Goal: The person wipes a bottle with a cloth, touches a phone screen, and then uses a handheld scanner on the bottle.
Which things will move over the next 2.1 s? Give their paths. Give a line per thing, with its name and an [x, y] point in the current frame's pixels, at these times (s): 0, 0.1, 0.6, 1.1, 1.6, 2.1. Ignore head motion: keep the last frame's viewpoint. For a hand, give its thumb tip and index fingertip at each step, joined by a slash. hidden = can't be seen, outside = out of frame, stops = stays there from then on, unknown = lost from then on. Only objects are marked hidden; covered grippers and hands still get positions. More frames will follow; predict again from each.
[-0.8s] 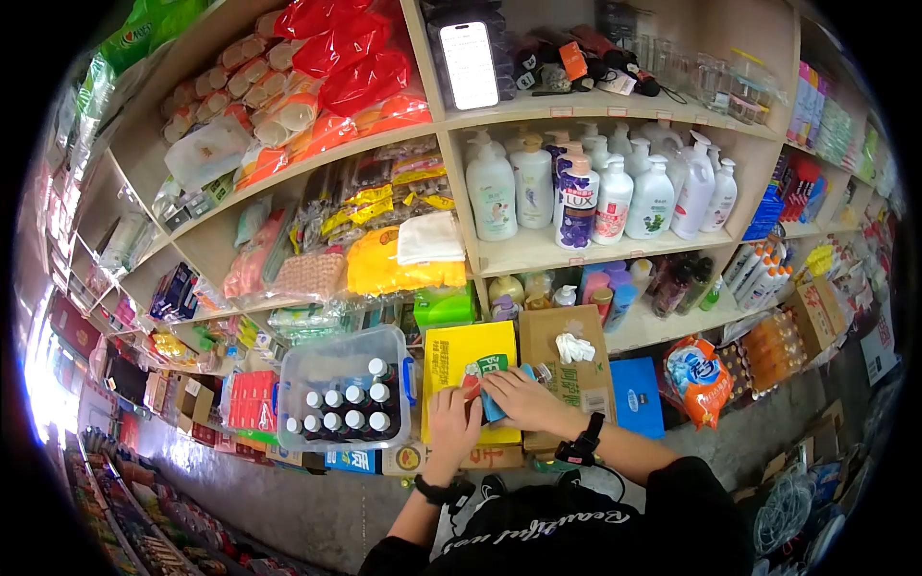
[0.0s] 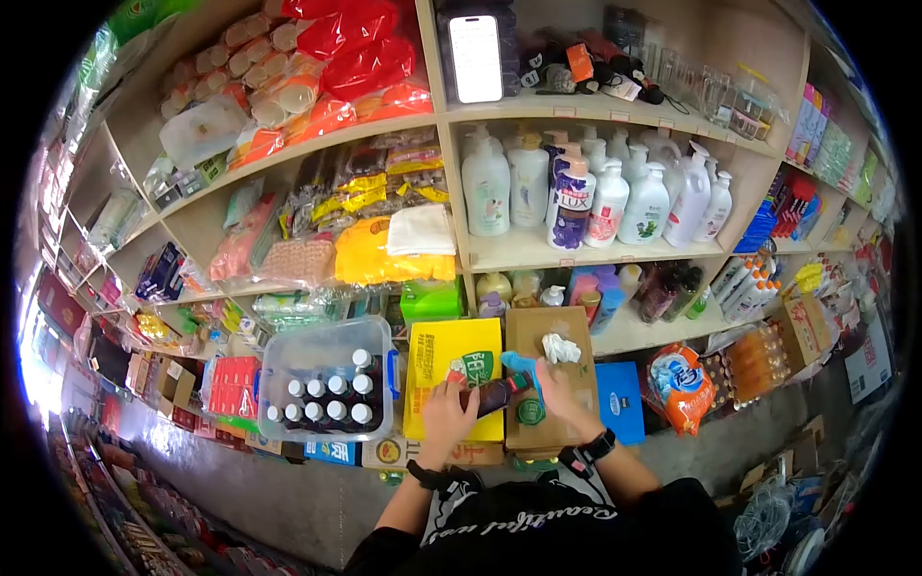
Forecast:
right hand: [530, 365]/[527, 372] [545, 356]/[533, 370] [529, 377]/[530, 376] [526, 378]/[533, 376] [521, 373]/[527, 370] [513, 373]/[525, 372]

